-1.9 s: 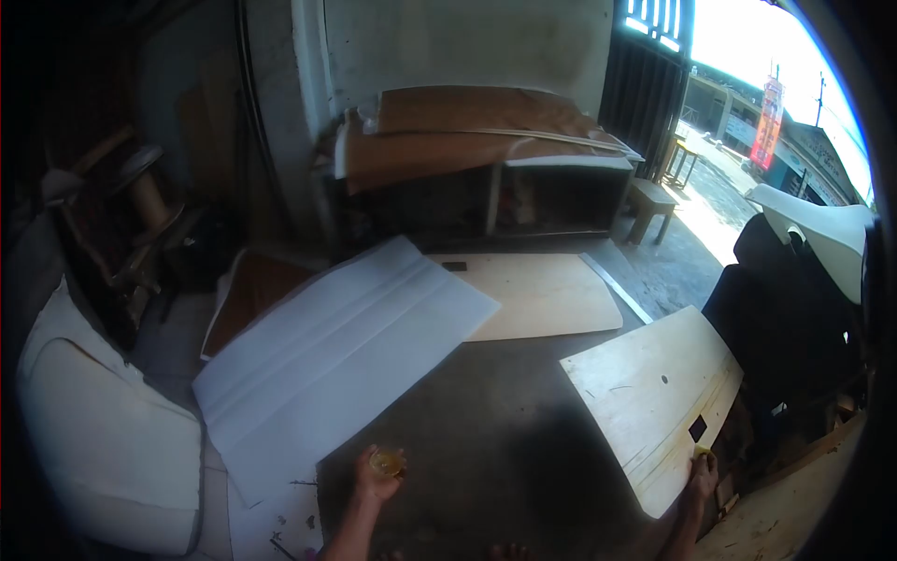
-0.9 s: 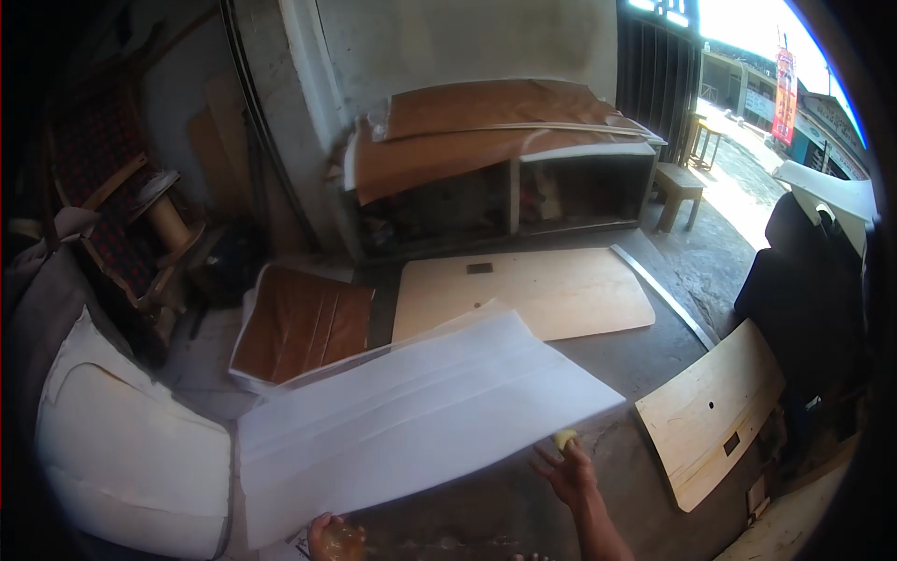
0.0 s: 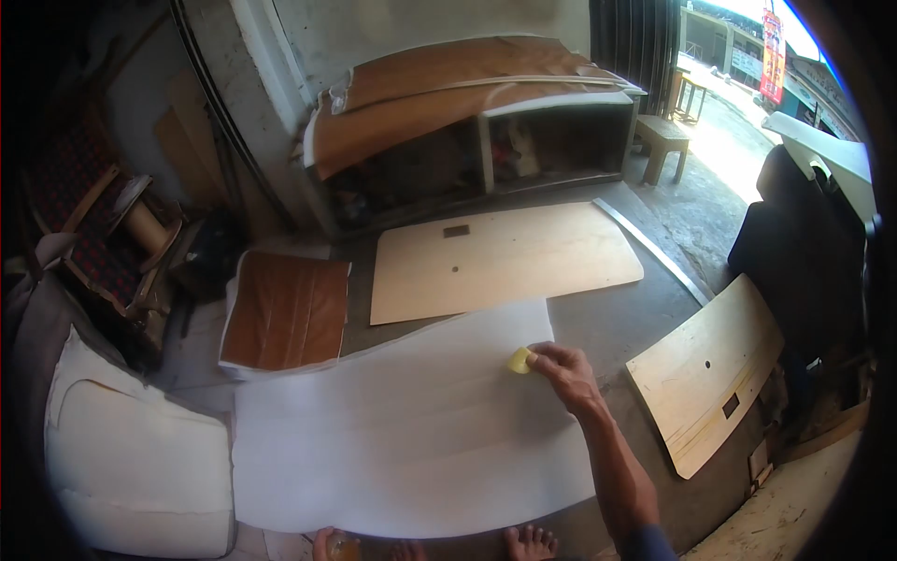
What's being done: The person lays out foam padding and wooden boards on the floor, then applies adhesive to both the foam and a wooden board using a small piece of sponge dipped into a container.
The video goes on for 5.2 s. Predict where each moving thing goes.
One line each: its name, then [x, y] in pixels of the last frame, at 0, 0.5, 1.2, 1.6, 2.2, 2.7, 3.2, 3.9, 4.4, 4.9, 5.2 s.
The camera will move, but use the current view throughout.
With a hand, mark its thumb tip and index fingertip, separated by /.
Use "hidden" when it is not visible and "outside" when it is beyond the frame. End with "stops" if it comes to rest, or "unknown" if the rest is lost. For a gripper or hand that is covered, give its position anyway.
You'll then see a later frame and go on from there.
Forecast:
white foam sheet with seams: [421, 432] [512, 353] [452, 384] stops
clear cup of yellow glue: [343, 547] [344, 389] [363, 465] [431, 466] [430, 453] [468, 453] [466, 448] [454, 453] [453, 456] stops
small yellow sponge piece: [520, 360] [663, 414] [549, 502] [435, 470] [474, 490] [514, 422] [543, 516] [489, 475] [518, 504] [511, 450] [532, 516]
left hand: [331, 523]/[343, 529] [324, 356]/[340, 350] [337, 436]/[354, 436] [413, 436]/[432, 441] [416, 428]/[430, 431] [467, 428]/[478, 420] [463, 424]/[473, 417] [449, 433]/[459, 435] [449, 435]/[455, 432] [449, 436]/[456, 433] [443, 439]/[450, 435]
right hand: [535, 360]/[533, 357] [666, 420]/[663, 413] [556, 501]/[557, 492] [464, 486]/[451, 473] [479, 478]/[474, 481] [525, 425]/[516, 423] [554, 517]/[547, 511] [498, 470]/[495, 465] [532, 506]/[519, 501] [525, 452]/[518, 451] [547, 506]/[542, 502]

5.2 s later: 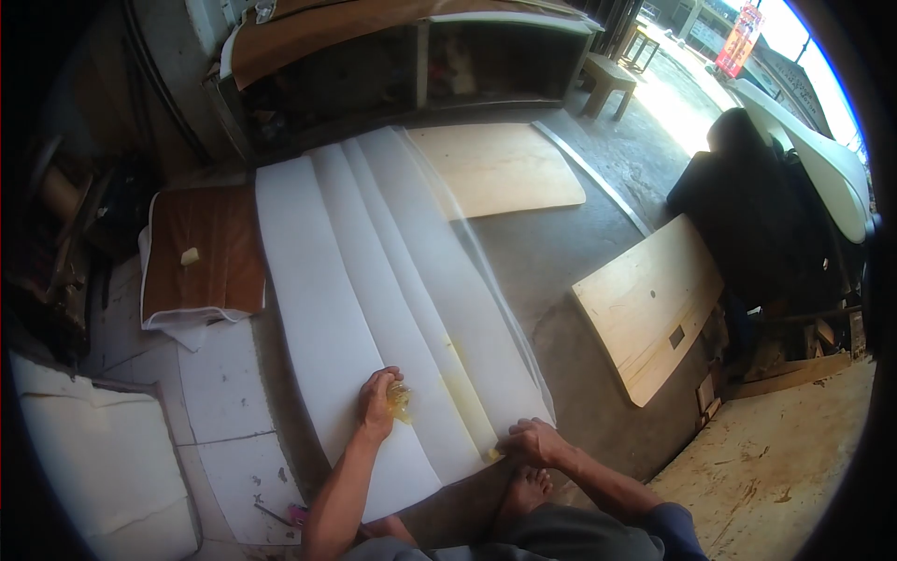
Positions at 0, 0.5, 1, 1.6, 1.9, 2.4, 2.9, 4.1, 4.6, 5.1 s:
white foam sheet with seams: [392, 311] [390, 314] [371, 322] [375, 352] stops
clear cup of yellow glue: [397, 400] [326, 401] [233, 328] [339, 418] [322, 399] [304, 394] [303, 424] [294, 419] [294, 419] [302, 426]
small yellow sponge piece: [495, 453] [503, 384] [448, 523] [350, 420] [374, 414] [378, 366] [376, 360] [393, 396] [381, 405] [304, 429]
left hand: [386, 377]/[392, 371] [316, 376]/[324, 382] [229, 303]/[231, 290] [318, 385]/[333, 389] [307, 369]/[319, 369] [296, 366]/[305, 363] [297, 398]/[307, 395] [354, 442]/[356, 439] [287, 462]/[281, 455] [291, 401]/[304, 402]
right hand: [509, 441]/[502, 437] [509, 385]/[503, 383] [455, 509]/[444, 503] [364, 431]/[355, 421] [382, 409]/[378, 409] [382, 371]/[381, 369] [378, 370]/[380, 369] [400, 395]/[403, 389] [385, 408]/[388, 402] [322, 436]/[317, 428]

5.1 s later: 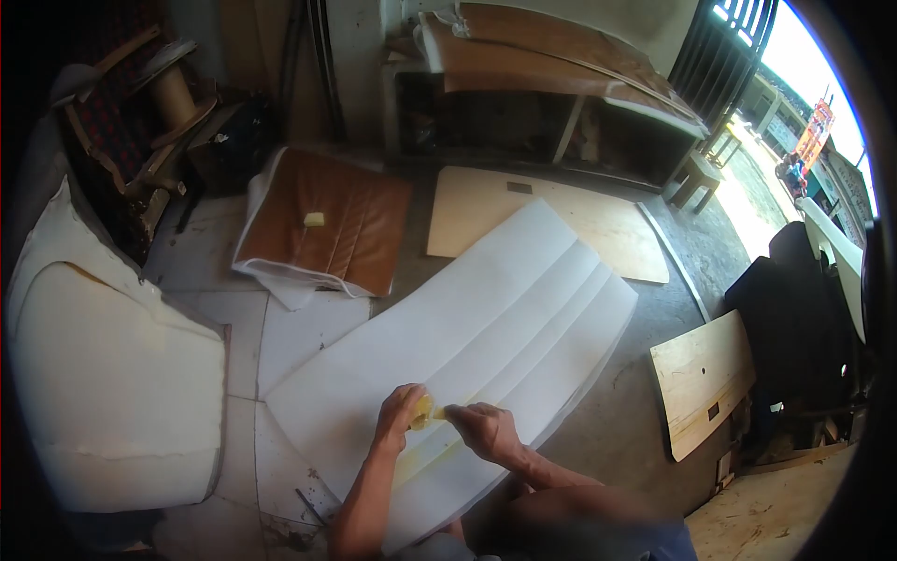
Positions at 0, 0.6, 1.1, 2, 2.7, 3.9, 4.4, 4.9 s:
clear cup of yellow glue: [421, 411] [416, 387] [408, 397] [448, 403] [443, 394] [443, 393] [417, 412] [439, 406]
small yellow sponge piece: [437, 412] [544, 361] [470, 433] [449, 407] [531, 349] [573, 342] [564, 337] [490, 396]
left hand: [419, 385]/[422, 390] [408, 368]/[415, 376] [394, 376]/[404, 382] [428, 383]/[444, 392] [428, 375]/[439, 380] [428, 372]/[440, 383] [402, 398]/[412, 402] [419, 388]/[435, 397]
right hand: [455, 421]/[451, 413] [544, 364]/[542, 362] [487, 427]/[478, 422] [466, 415]/[456, 410] [536, 348]/[534, 350] [574, 344]/[571, 343] [563, 341]/[560, 342] [506, 397]/[498, 395]

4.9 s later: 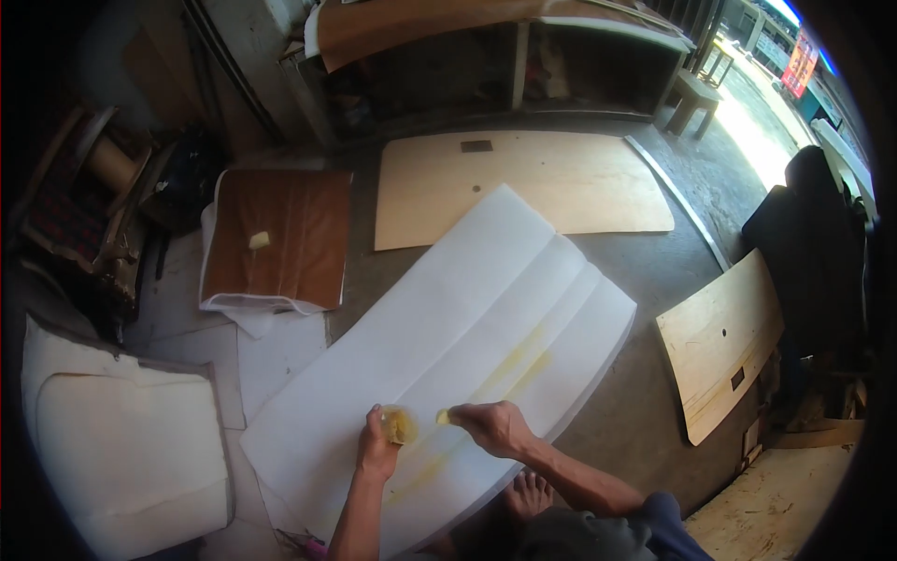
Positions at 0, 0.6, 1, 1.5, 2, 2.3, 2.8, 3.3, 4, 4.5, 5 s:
clear cup of yellow glue: [399, 425] [421, 414] [413, 420] [412, 420] [437, 415] [444, 413] [538, 307] [542, 295] [537, 289] [521, 311] [518, 306]
small yellow sponge piece: [443, 417] [496, 406] [583, 271] [542, 325] [434, 411] [470, 447] [589, 296] [551, 339] [535, 333] [527, 309] [570, 297]
left hand: [375, 408]/[397, 413] [400, 395]/[420, 400] [410, 416]/[402, 405] [384, 406]/[410, 410] [412, 394]/[437, 402] [421, 391]/[443, 401] [528, 272]/[546, 294] [533, 263]/[554, 287] [524, 260]/[548, 282] [514, 279]/[527, 296] [510, 274]/[528, 297]
right hand: [461, 417]/[454, 414] [508, 400]/[502, 398] [590, 270]/[588, 269] [547, 331]/[541, 326] [461, 417]/[444, 410] [483, 432]/[476, 431] [599, 296]/[596, 293] [563, 344]/[557, 341] [545, 336]/[538, 332] [548, 317]/[538, 313] [573, 297]/[570, 299]

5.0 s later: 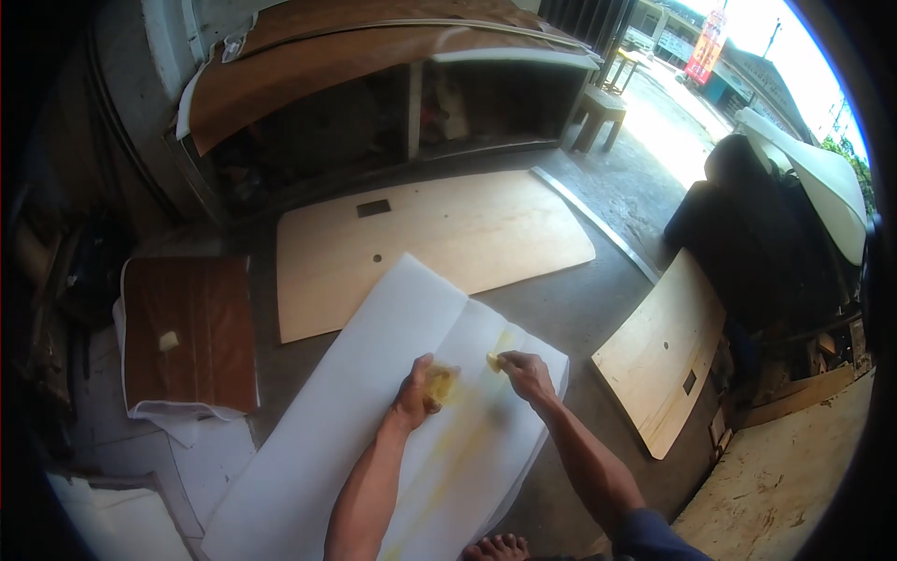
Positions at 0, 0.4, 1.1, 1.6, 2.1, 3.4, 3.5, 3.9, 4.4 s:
white foam sheet with seams: [392, 425] [392, 425] [392, 425] [392, 425] [379, 433] [453, 376] stops
clear cup of yellow glue: [440, 384] [438, 376] [439, 375] [433, 383] [275, 461] [379, 514] [372, 518] [407, 534] [413, 522]
small yellow sponge piece: [495, 362] [444, 435] [432, 457] [446, 494] [483, 457] [533, 484] [519, 490] [409, 544] [472, 536]
left hand: [425, 354]/[449, 372] [421, 346]/[451, 363] [419, 347]/[449, 364] [408, 353]/[435, 369] [262, 434]/[272, 445] [356, 493]/[374, 498] [348, 499]/[367, 502] [373, 516]/[404, 514] [386, 504]/[413, 506]
right hand: [498, 363]/[496, 363] [459, 425]/[451, 422] [454, 446]/[446, 445] [467, 496]/[459, 489] [493, 461]/[490, 455] [535, 486]/[532, 478] [524, 496]/[521, 487] [441, 557]/[425, 555] [481, 534]/[473, 526]

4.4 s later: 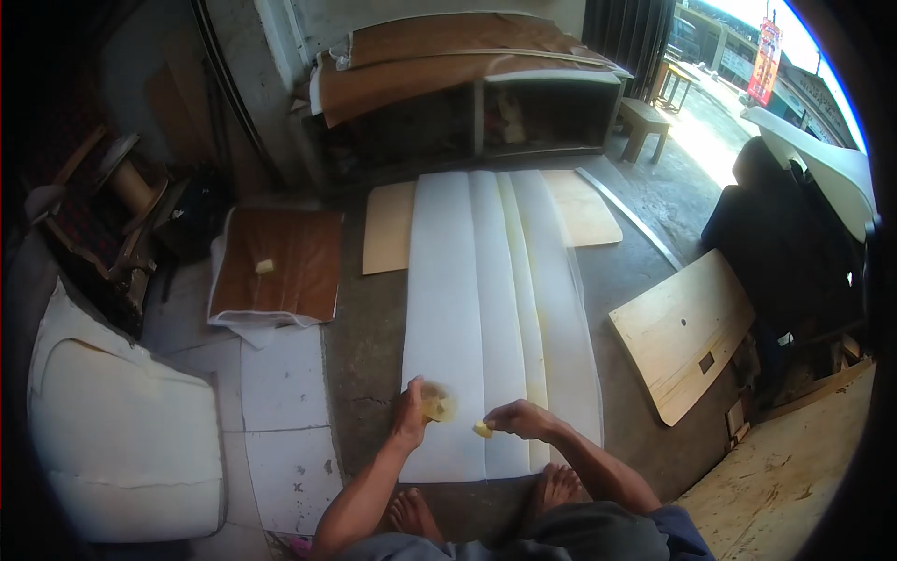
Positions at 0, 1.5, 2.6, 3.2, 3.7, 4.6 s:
clear cup of yellow glue: [436, 403] [449, 388] [426, 417] [437, 379] [434, 281] [431, 280]
small yellow sponge piece: [482, 429] [483, 425] [475, 457] [464, 444] [457, 207] [457, 257]
left hand: [419, 378]/[439, 390] [435, 364]/[454, 377] [413, 392]/[435, 401] [421, 352]/[437, 362] [414, 265]/[430, 271] [411, 264]/[418, 261]
right hand: [489, 425]/[485, 423] [490, 414]/[484, 415] [485, 456]/[480, 454] [469, 425]/[463, 428] [460, 201]/[459, 203] [466, 256]/[460, 257]

